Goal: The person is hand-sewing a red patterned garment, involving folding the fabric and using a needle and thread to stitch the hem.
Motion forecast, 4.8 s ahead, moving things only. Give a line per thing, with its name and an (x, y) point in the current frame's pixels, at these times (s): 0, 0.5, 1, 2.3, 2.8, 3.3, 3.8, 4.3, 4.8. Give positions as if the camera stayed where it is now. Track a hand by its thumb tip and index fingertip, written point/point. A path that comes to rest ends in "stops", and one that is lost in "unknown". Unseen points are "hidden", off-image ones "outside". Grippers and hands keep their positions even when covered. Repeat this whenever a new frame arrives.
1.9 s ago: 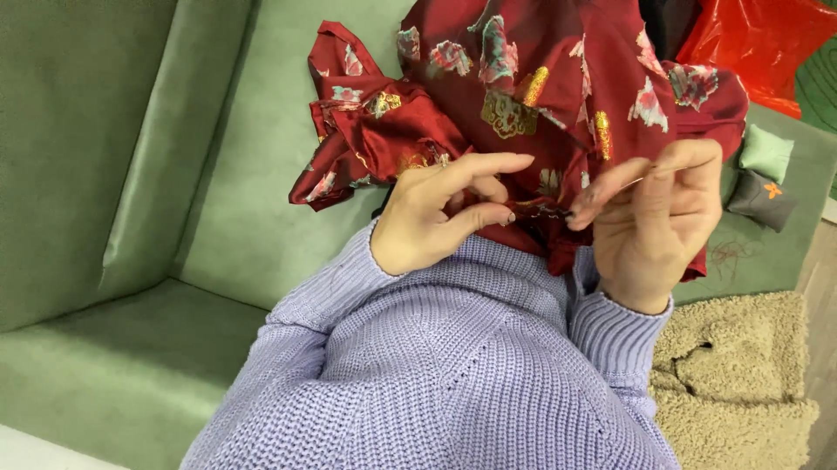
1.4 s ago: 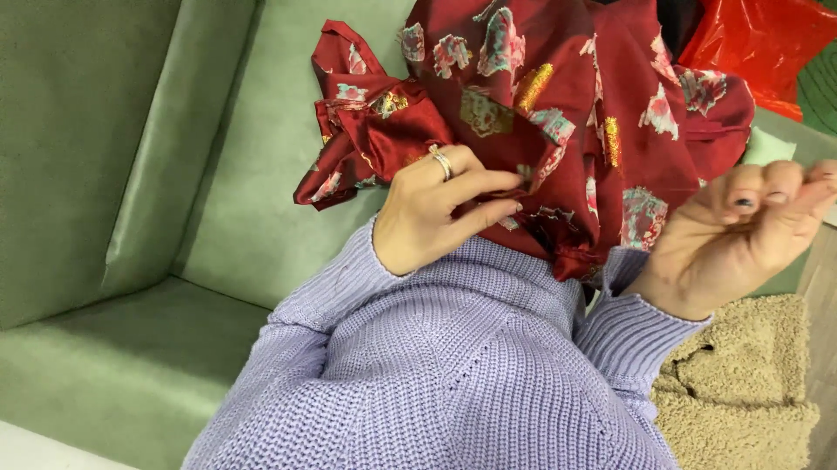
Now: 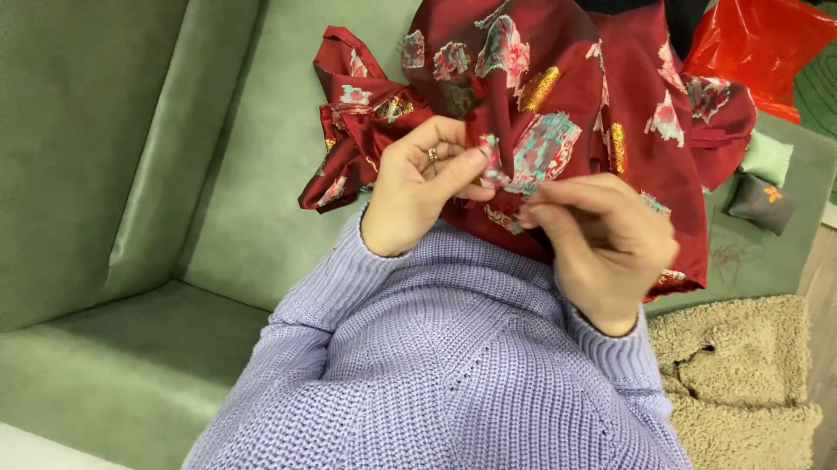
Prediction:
red patterned satin garment: (536, 124) (524, 127) (522, 127) (525, 130) (526, 129) (526, 131) (526, 129) stops
sewing needle with thread: (526, 197) (481, 207) (487, 182) (484, 190) (483, 193) (486, 198) (489, 198) (483, 199) (482, 203)
left hand: (481, 158)/(482, 146) (451, 136)/(449, 141) (449, 149)/(452, 129) (470, 188)/(466, 147) (473, 193)/(469, 143) (477, 199)/(474, 148) (479, 203)/(477, 146) (469, 195)/(469, 157) (469, 198)/(469, 163)
right hand: (542, 191)/(549, 187) (496, 196)/(494, 197) (495, 183)/(497, 172) (491, 196)/(496, 187) (495, 192)/(497, 188) (495, 194)/(500, 194) (494, 197)/(502, 195) (493, 198)/(496, 196) (498, 201)/(493, 200)

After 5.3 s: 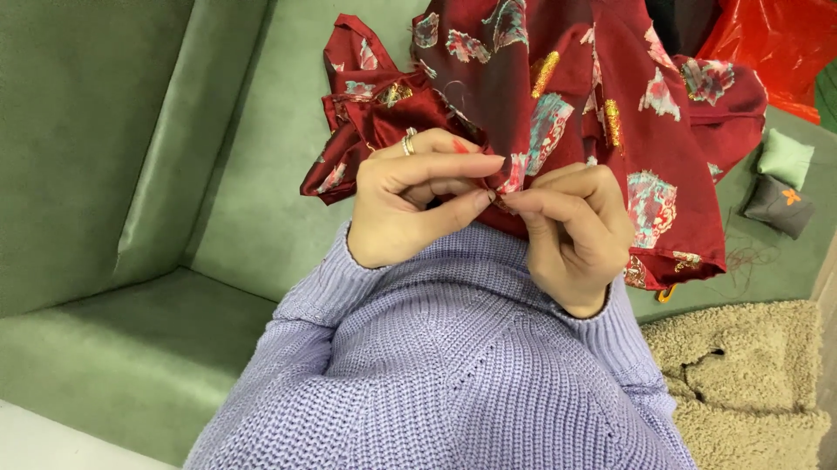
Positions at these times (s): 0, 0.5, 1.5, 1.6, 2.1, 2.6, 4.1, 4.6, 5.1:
red patterned satin garment: (539, 120) (537, 121) (547, 122) (546, 121) (543, 122) (547, 118) (555, 116) (556, 112) (545, 112)
sewing needle with thread: (500, 197) (496, 201) (507, 204) (511, 203) (525, 190) hidden (817, 143) (835, 150) hidden
left hand: (487, 198)/(493, 155) (485, 198)/(494, 159) (498, 204)/(505, 162) (500, 203)/(510, 160) (516, 189)/(530, 155) (528, 185)/(540, 161) (493, 118)/(511, 74) (490, 111)/(486, 20) outside
right hand: (523, 186)/(515, 191) (513, 196)/(512, 201) (503, 200)/(516, 203) (505, 197)/(517, 202) (517, 183)/(539, 183) (534, 178)/(552, 156) (803, 142)/(815, 144) (817, 151)/(825, 154) outside

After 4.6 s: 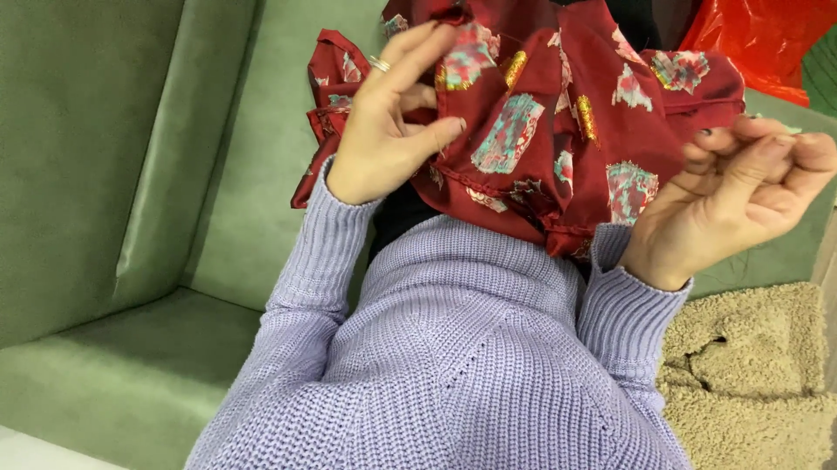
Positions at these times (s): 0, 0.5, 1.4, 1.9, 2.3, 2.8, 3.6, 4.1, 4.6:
red patterned satin garment: (523, 115) (521, 115) (584, 124) (570, 123) (552, 113) (530, 107) stops
left hand: (460, 117)/(448, 31) outside (549, 192)/(573, 194) (543, 134)/(543, 139) (479, 115)/(479, 119) (587, 185)/(585, 179) (584, 187)/(588, 180) (581, 186)/(581, 182) (578, 189)/(573, 184)
right hand: (779, 137)/(787, 140) outside/(827, 186) (810, 166)/(806, 182) (786, 190)/(791, 168) (627, 209)/(619, 226) (616, 173)/(621, 171) (600, 165)/(605, 169) (600, 166)/(604, 168) (590, 165)/(596, 171)

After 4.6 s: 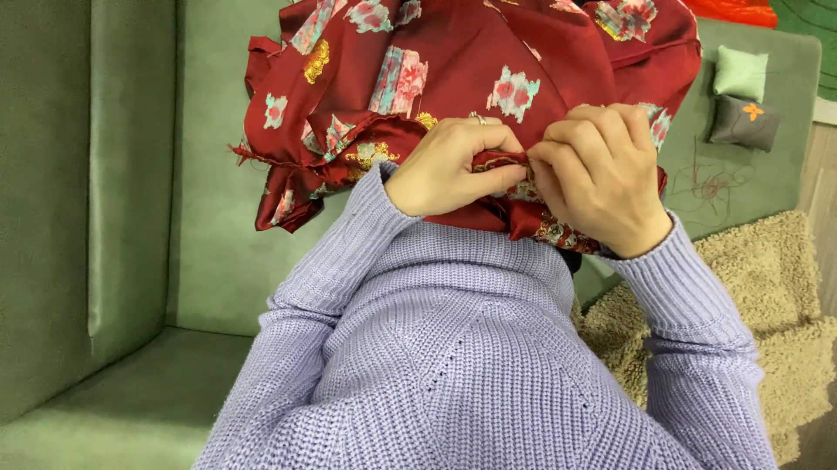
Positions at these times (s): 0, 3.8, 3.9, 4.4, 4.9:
red patterned satin garment: (464, 98) (535, 106) (532, 106) (498, 113) (496, 118)
left hand: (525, 175)/(520, 170) (565, 161)/(575, 156) (570, 157)/(580, 149) (562, 182)/(599, 181) (577, 196)/(580, 192)
right hand: (533, 147)/(541, 152) (826, 153)/(835, 141) (761, 173)/(769, 162) (555, 218)/(593, 209) (570, 220)/(578, 213)

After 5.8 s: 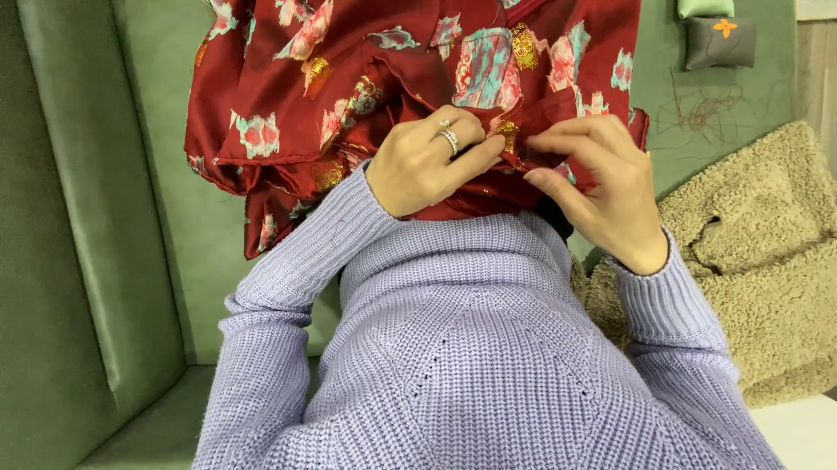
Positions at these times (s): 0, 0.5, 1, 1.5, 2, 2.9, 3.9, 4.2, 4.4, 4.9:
red patterned satin garment: (418, 94) (415, 94) (414, 94) (376, 93) (378, 105) (402, 105) (403, 101) (399, 100) (399, 103) (419, 104)
left hand: (497, 144)/(496, 141) (479, 155)/(499, 145) (473, 125)/(501, 134) (437, 130)/(449, 112) (242, 92)/(251, 67) (516, 150)/(548, 117) (482, 147)/(490, 136) (470, 139)/(476, 133) (453, 142)/(466, 128) (482, 139)/(489, 133)
right hand: (533, 160)/(535, 149) (565, 153)/(562, 164) (547, 158)/(581, 116) (507, 139)/(496, 127) (552, 145)/(551, 130) (539, 180)/(596, 143) (575, 175)/(571, 179) (604, 207)/(595, 222) (630, 184)/(622, 202) (758, 80)/(788, 79)

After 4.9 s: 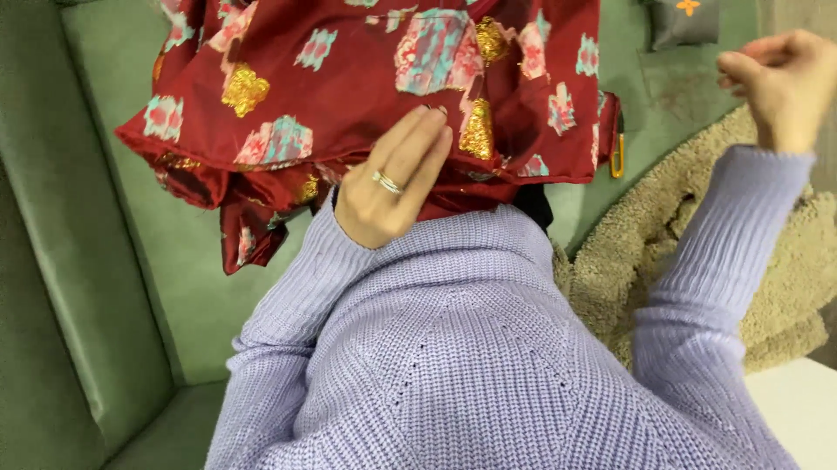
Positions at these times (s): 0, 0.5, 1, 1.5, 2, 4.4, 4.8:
red patterned satin garment: (373, 104) (383, 99) (325, 100) (327, 105) (274, 105) (366, 94) (397, 78)
left hand: (443, 136)/(447, 130) (470, 137)/(488, 141) (391, 143)/(403, 115) (143, 142)/(147, 113) (243, 161)/(242, 133) outside (137, 243)/(109, 157)
right hand: (717, 54)/(745, 51) (754, 23)/(769, 21) (462, 123)/(454, 117) (531, 97)/(514, 81) (310, 133)/(299, 110) unknown

